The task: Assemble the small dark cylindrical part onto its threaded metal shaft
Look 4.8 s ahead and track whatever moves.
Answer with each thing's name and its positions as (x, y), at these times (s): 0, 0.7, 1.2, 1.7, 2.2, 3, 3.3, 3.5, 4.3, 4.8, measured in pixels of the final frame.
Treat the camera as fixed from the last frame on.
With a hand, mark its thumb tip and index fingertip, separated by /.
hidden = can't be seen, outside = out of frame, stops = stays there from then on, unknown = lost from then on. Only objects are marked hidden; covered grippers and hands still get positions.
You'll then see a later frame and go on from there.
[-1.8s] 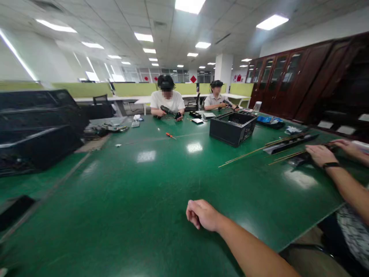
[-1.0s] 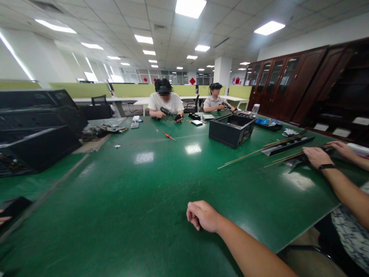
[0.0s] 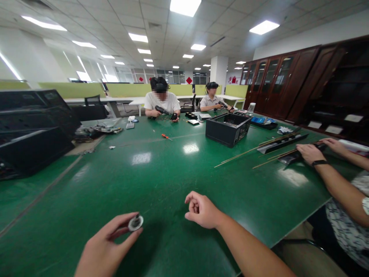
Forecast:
black and silver cylinder with threaded shaft: (135, 223) (176, 213) (178, 215) stops
left hand: (141, 227)/(137, 216) (178, 215)/(180, 207) (181, 218)/(183, 211) (181, 219)/(184, 211) (181, 220)/(184, 213) (180, 220)/(183, 212) stops
right hand: (186, 217)/(186, 205) (190, 216)/(188, 207) (187, 219)/(184, 212) (186, 219)/(185, 214) (188, 219)/(187, 216) stops

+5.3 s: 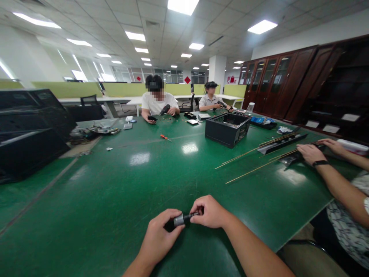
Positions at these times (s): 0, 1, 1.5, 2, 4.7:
black and silver cylinder with threaded shaft: (178, 220) (177, 220) (176, 220) (176, 220) (14, 222)
small dark cylindrical part: (197, 212) (197, 211) (197, 211) (197, 211) (199, 235)
left hand: (181, 224)/(182, 216) (180, 224)/(181, 216) (179, 223)/(181, 215) (179, 223)/(180, 215) (163, 272)/(161, 239)
right hand: (191, 222)/(191, 218) (193, 220)/(193, 215) (194, 219)/(193, 215) (195, 219)/(195, 214) (205, 245)/(194, 239)

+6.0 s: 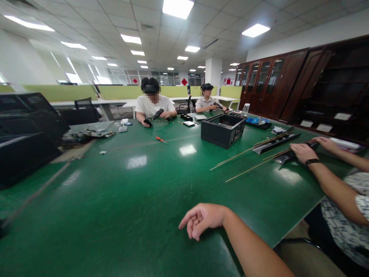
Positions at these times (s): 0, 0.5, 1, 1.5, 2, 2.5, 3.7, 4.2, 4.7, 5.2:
small dark cylindrical part: hidden hidden hidden (182, 218) (188, 211) stops
right hand: (195, 241)/(180, 231) (194, 241)/(179, 230) (189, 224)/(183, 210) (186, 224)/(183, 206) (183, 224)/(182, 211) (183, 221)/(182, 214) (183, 220)/(182, 216) stops

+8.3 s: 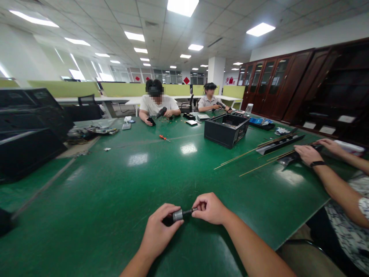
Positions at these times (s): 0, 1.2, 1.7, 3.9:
small dark cylindrical part: (195, 209) (197, 207) (197, 206) (201, 231)
left hand: (181, 220)/(181, 211) (180, 219)/(181, 210) (180, 219)/(180, 210) (192, 250)/(196, 232)
right hand: (193, 216)/(193, 213) (195, 215)/(196, 211) (196, 213)/(197, 210) (208, 243)/(200, 231)

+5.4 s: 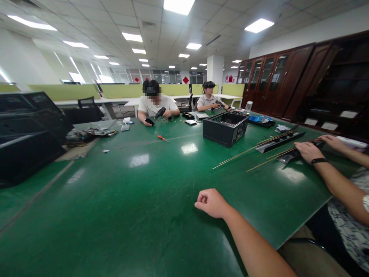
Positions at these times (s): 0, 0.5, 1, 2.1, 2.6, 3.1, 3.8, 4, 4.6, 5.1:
right hand: (196, 206)/(200, 207) (196, 206)/(199, 206) (196, 207)/(198, 206) (191, 223)/(189, 216) (191, 222)/(190, 218) (190, 220)/(190, 218) (191, 220)/(191, 218) stops

